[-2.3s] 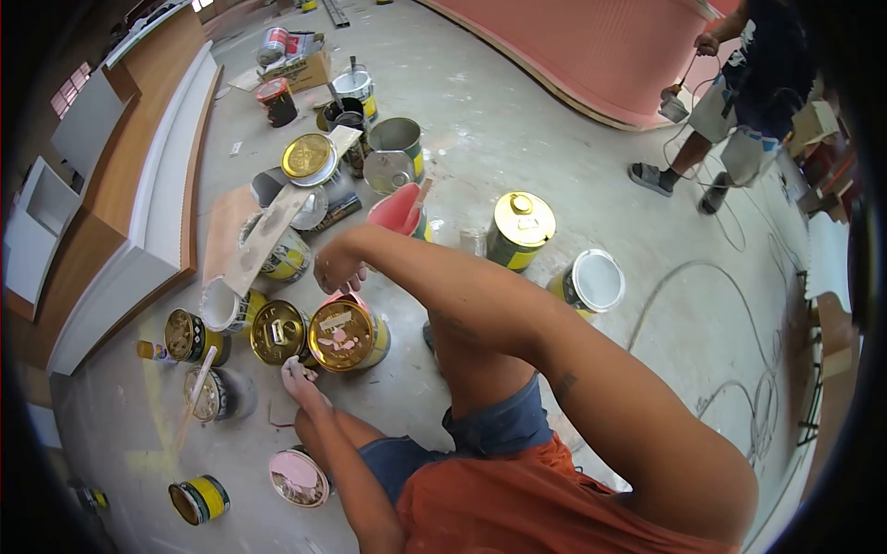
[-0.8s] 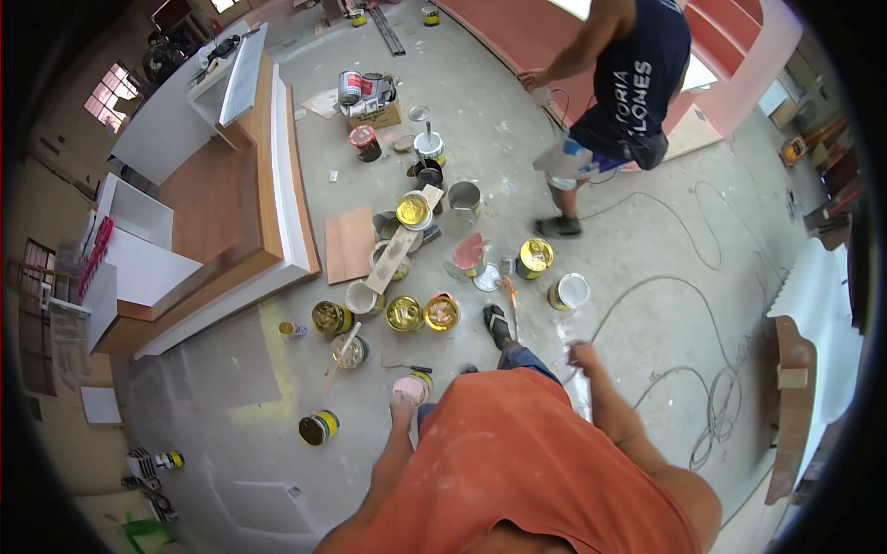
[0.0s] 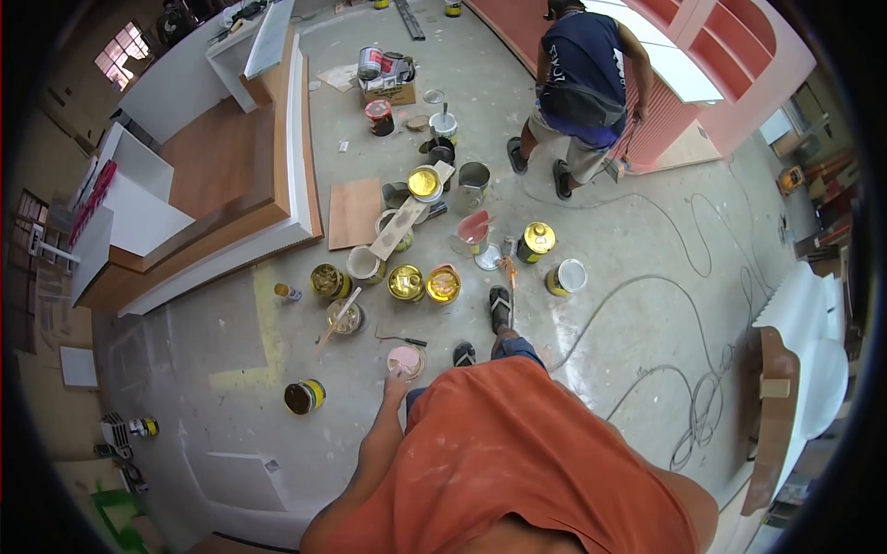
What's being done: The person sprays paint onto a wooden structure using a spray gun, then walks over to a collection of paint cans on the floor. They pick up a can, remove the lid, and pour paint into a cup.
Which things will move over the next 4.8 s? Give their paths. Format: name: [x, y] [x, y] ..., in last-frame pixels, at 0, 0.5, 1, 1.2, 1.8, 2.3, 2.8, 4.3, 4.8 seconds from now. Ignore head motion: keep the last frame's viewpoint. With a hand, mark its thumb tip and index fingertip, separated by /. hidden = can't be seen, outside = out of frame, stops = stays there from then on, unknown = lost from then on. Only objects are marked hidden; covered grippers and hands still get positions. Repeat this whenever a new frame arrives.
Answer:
left hand: [406, 370]/[409, 370] [404, 391]/[405, 394] [411, 380]/[411, 382] [415, 378]/[413, 379] [444, 340]/[443, 338] [422, 360]/[420, 359] [426, 349]/[429, 347] [419, 344]/[423, 334] [422, 336]/[427, 325]
right hand: [542, 384]/[540, 384] [507, 327]/[504, 329] [526, 349]/[522, 348] [547, 367]/[542, 368] [547, 393]/[546, 395] [551, 383]/[550, 383] stops

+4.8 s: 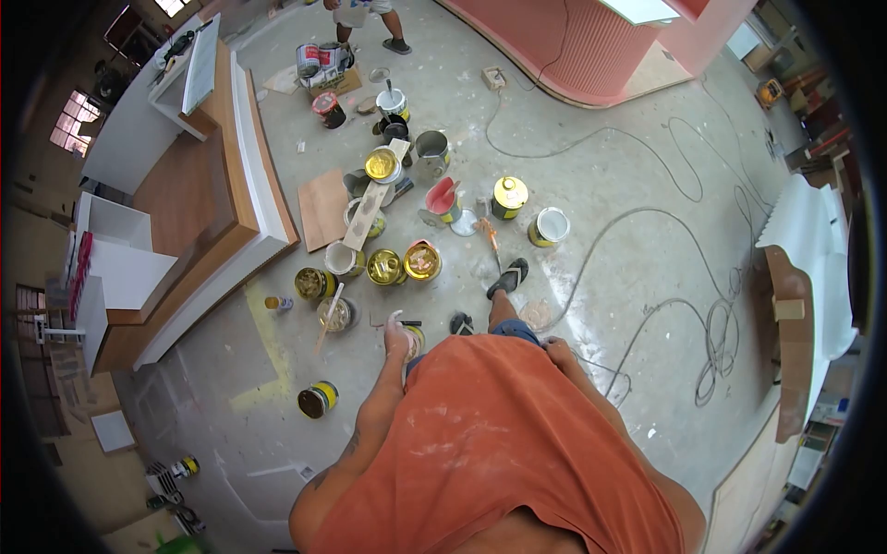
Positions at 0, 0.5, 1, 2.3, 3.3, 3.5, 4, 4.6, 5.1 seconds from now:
left hand: [397, 323]/[400, 310] [401, 324]/[403, 309] [415, 316]/[420, 305] [555, 148]/[552, 149] [528, 116]/[521, 124] [514, 85]/[508, 92] [426, 57]/[428, 62] [373, 47]/[373, 51] [378, 59]/[379, 62]
right hand: [541, 345]/[542, 344] [542, 345]/[541, 345] [566, 337]/[563, 341] [644, 228]/[643, 236] [523, 48]/[522, 53] [504, 22]/[504, 27] [487, 20]/[488, 24] [376, 15]/[379, 18] [336, 63]/[338, 64]

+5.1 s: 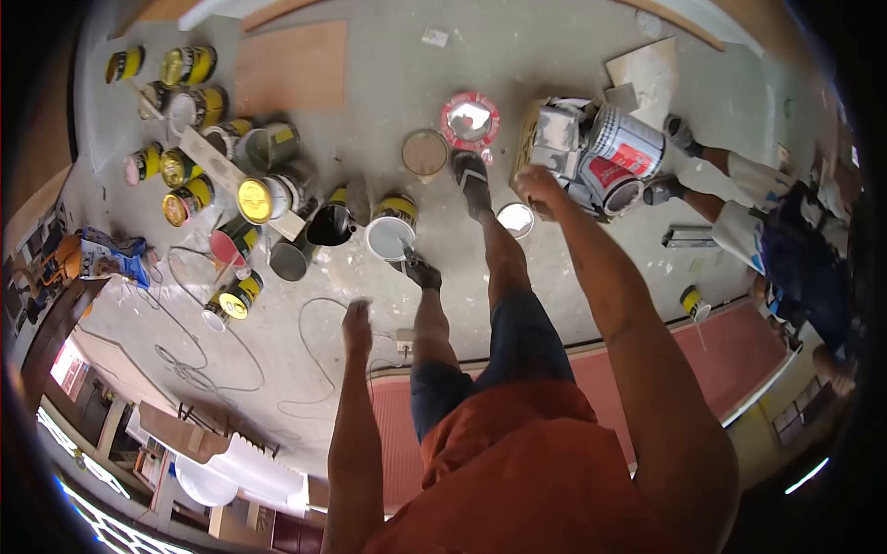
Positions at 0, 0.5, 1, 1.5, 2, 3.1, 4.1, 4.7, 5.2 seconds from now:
black and red lacquer can: [470, 122] [459, 129] [437, 143] [523, 254] [486, 523] [518, 544] [502, 521] [501, 504] [509, 503]
left hand: [366, 304]/[368, 299] [442, 124]/[438, 130] [399, 122]/[405, 131] [501, 304]/[488, 269] outside/[408, 541] outside outside outside/[463, 542] outside/[472, 552]
right hand: [517, 183]/[518, 184] [469, 120]/[480, 111] [471, 111]/[473, 121] [552, 193]/[526, 196] outside [577, 542]/outside [530, 516]/[537, 508] [570, 510]/[576, 500] [602, 512]/[607, 499]

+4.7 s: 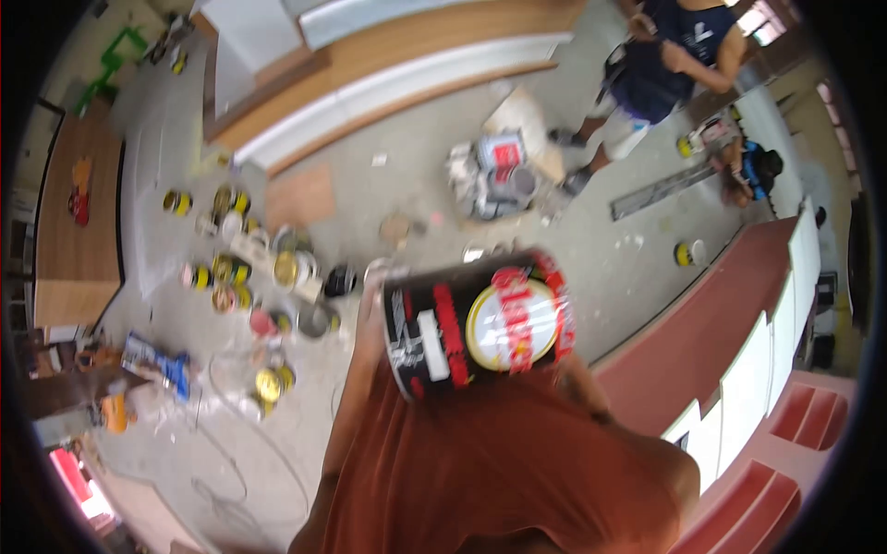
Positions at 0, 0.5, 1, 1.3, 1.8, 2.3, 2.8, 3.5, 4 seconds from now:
black and red lacquer can: [478, 323] [485, 317] [490, 260] [498, 251] [486, 255] [455, 170] [414, 176] [406, 123] hidden
left hand: [381, 287]/[403, 275] [396, 279]/[407, 264] [399, 285]/[402, 252] [388, 286]/[387, 258] [416, 225]/[426, 222] [409, 152]/[417, 159] [392, 169]/[397, 173] [358, 189]/[361, 196] [430, 35]/[427, 44]
right hand: [588, 333]/[587, 322] [565, 244]/[558, 234] [266, 227]/[262, 235] [318, 210]/[311, 221] [531, 203]/[512, 208] [482, 128]/[472, 134] [431, 149]/[428, 154] [438, 154]/[436, 163] [495, 51]/[500, 58]

